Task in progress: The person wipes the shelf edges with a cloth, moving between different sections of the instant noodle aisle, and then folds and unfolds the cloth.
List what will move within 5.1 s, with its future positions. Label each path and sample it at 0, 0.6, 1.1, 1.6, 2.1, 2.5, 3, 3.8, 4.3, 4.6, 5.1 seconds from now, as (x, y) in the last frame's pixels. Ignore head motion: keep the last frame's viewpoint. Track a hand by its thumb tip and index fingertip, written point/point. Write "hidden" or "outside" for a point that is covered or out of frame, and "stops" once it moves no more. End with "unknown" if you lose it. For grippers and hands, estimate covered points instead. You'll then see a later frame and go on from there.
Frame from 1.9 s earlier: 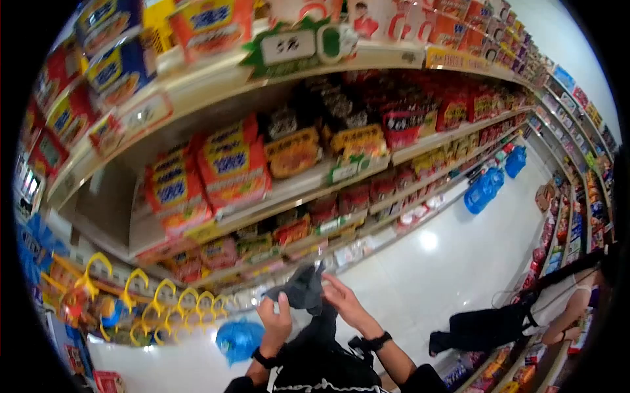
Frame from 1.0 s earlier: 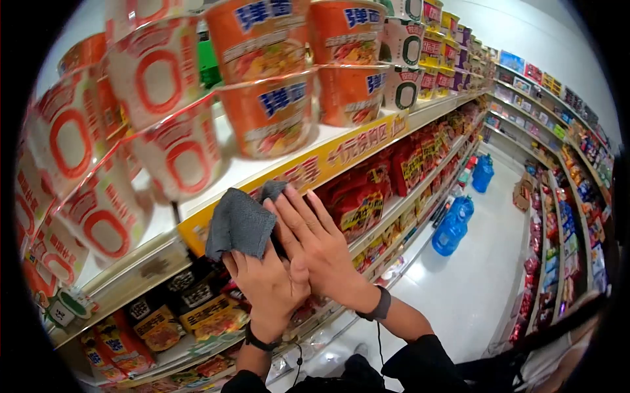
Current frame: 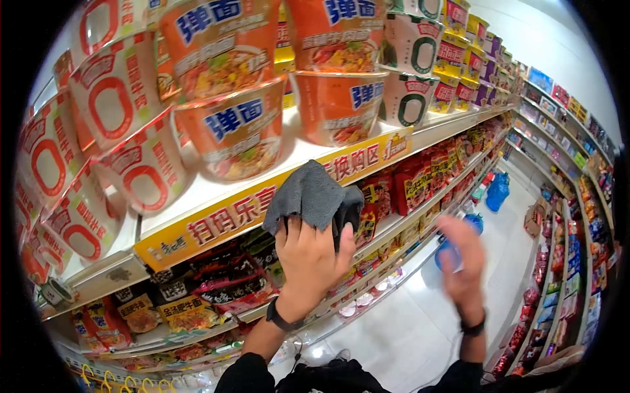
gray cleaning cloth: (313, 198) (178, 246) (180, 248) (198, 275) (206, 271) (206, 272) (272, 255) (409, 185) (421, 172) (418, 175) (425, 172)
long yellow promotional sign strip: (271, 197) (271, 197) (271, 197) (271, 197) (271, 197) (271, 197) (271, 197) (298, 184) (297, 183) (300, 179) (306, 176)
left hand: (349, 227)/(329, 208) (224, 270)/(200, 245) (219, 272)/(177, 243) (201, 302)/(171, 269) (212, 300)/(190, 261) (200, 295)/(181, 262) (242, 276)/(231, 258) (180, 245)/(168, 228) (179, 237)/(166, 222) (180, 230)/(169, 214) (215, 233)/(216, 206)
right hand: (446, 251)/(442, 225) (237, 313)/(221, 285) (229, 300)/(225, 265) (249, 299)/(241, 280) (266, 294)/(264, 283) (273, 290)/(273, 278) (347, 221)/(328, 216) (418, 130)/(418, 129) (418, 128)/(421, 131) (419, 125)/(421, 128) (423, 125)/(425, 128)

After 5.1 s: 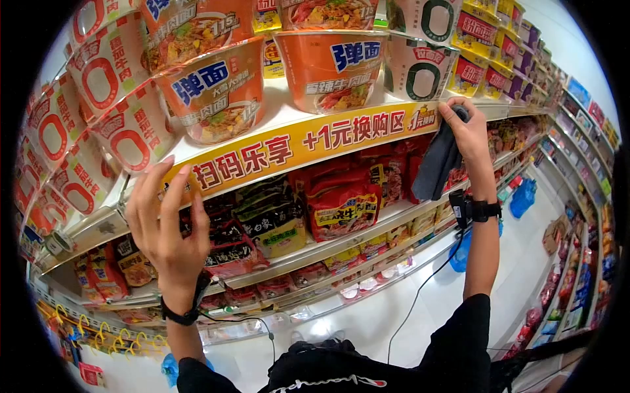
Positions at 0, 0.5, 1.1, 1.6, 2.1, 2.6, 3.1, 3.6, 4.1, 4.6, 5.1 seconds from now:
gray cleaning cloth: (439, 157) (437, 167) (318, 289) (299, 263) (269, 261) (180, 205) (221, 189) (391, 137) (485, 118) (496, 112) (433, 129)
long yellow promotional sign strip: (298, 144) (300, 146) (315, 147) stops
left hand: (186, 193)/(182, 167) (213, 216)/(203, 176) (311, 295)/(307, 288) (275, 282)/(267, 273) (215, 268)/(221, 266) (187, 234)/(141, 224) (218, 229)/(165, 210) (376, 176)/(368, 138) (486, 146)/(492, 120) (502, 140)/(505, 114) (454, 162)/(446, 128)
right hand: (441, 104)/(444, 107) (449, 118)/(451, 118) (311, 300)/(310, 271) (344, 253)/(336, 236) (323, 250)/(315, 236) (178, 238)/(160, 196) (209, 227)/(207, 183) (388, 158)/(409, 122) (482, 131)/(500, 113) (491, 120)/(506, 107) (419, 156)/(430, 128)

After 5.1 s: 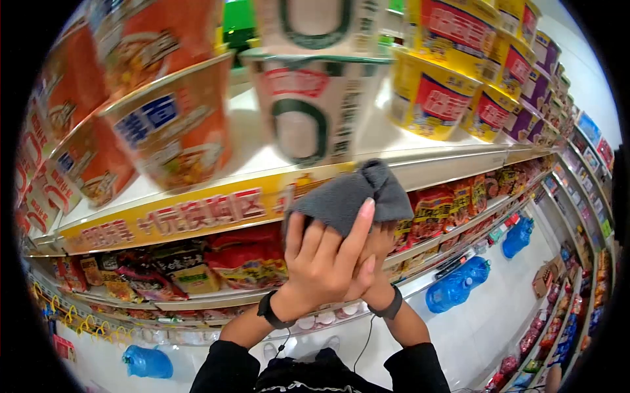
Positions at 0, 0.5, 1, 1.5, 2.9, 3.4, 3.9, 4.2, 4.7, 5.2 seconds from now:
gray cleaning cloth: (352, 196) (116, 248) (87, 253) (93, 256) (344, 186) (361, 176) (371, 173) (406, 153) (428, 147) (407, 149)
left hand: (369, 256)/(363, 203) (112, 278)/(87, 237) (90, 283)/(68, 244) (87, 283)/(69, 244) (325, 239)/(329, 187) (344, 213)/(337, 164) (352, 211)/(344, 166) (390, 202)/(393, 154) (425, 176)/(421, 140) (432, 180)/(419, 144)
right hand: (336, 228)/(353, 192) (138, 278)/(117, 252) (105, 282)/(83, 259) (113, 286)/(89, 262) (338, 223)/(379, 182) (352, 207)/(380, 174) (359, 211)/(385, 173) (398, 183)/(430, 146) (421, 160)/(443, 140) (433, 150)/(441, 139)

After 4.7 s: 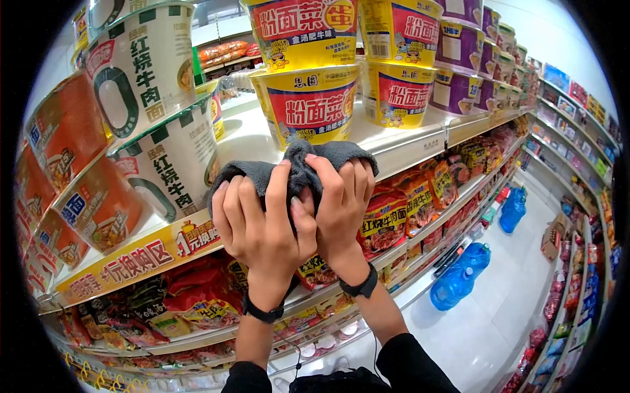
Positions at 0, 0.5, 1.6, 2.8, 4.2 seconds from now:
gray cleaning cloth: (295, 167) (268, 177) (401, 132) (426, 146) (421, 128)
left hand: (296, 201)/(279, 163) (301, 204)/(280, 167) (403, 140)/(386, 126) (426, 182)/(423, 154) (417, 145)/(408, 121)
right hand: (298, 182)/(313, 153) (299, 168)/(314, 151) (412, 140)/(414, 125) (455, 197)/(443, 147) (424, 142)/(431, 118)

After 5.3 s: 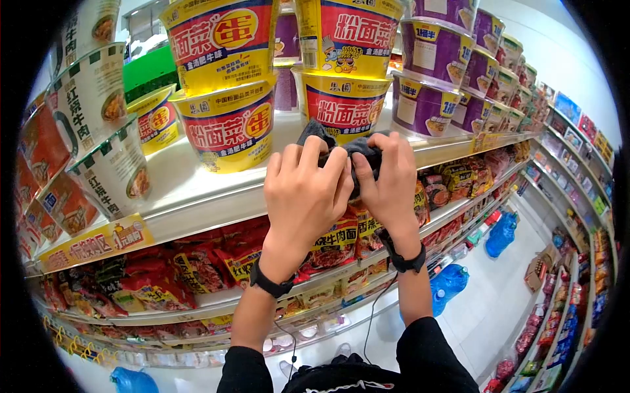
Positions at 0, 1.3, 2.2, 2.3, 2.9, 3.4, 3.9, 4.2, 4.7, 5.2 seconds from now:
gray cleaning cloth: (340, 149) (334, 158) (295, 163) (283, 171) (176, 208) (175, 209) (172, 209) (195, 195) (346, 164) (302, 214)
left hand: (341, 165)/(337, 155) (320, 165)/(316, 160) (274, 185)/(280, 165) (262, 183)/(266, 166) (132, 235)/(113, 210) (129, 231)/(115, 205) (157, 246)/(143, 210) (199, 236)/(185, 198) (343, 211)/(346, 178) (300, 239)/(294, 220)
right hand: (353, 157)/(372, 143) (346, 149)/(356, 140) (306, 166)/(322, 145) (299, 164)/(315, 147) (192, 194)/(210, 174) (189, 194)/(207, 173) (194, 201)/(203, 173) (210, 213)/(203, 176) (351, 193)/(379, 157) (320, 238)/(335, 210)

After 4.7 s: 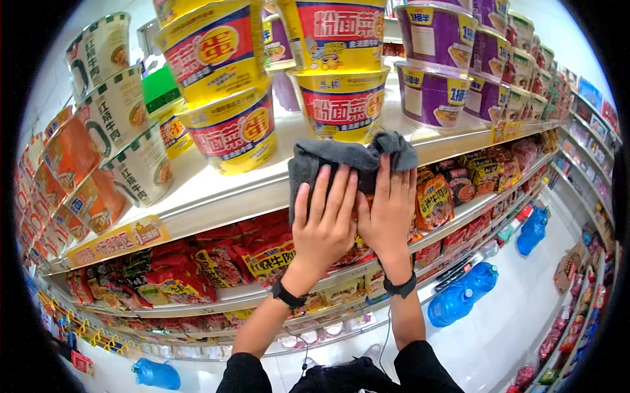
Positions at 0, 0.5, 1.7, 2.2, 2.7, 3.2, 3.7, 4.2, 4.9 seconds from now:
gray cleaning cloth: (349, 161) (311, 211) (384, 195) (386, 197) (354, 274) (391, 303) (471, 321) (492, 315) (533, 279)
left hand: (348, 208)/(349, 175) (310, 237)/(303, 217) (378, 200)/(381, 183) (373, 194)/(384, 193) (347, 258)/(355, 255) (404, 298)/(395, 300) (486, 312)/(481, 294) (491, 296)/(485, 288) (526, 272)/(527, 262)
right hand: (357, 190)/(383, 152) (330, 236)/(342, 207) (410, 184)/(409, 170) (411, 196)/(415, 177) (348, 332)/(344, 318) (366, 328)/(371, 319) (470, 336)/(455, 332) (512, 321)/(500, 314) (542, 278)/(534, 280)

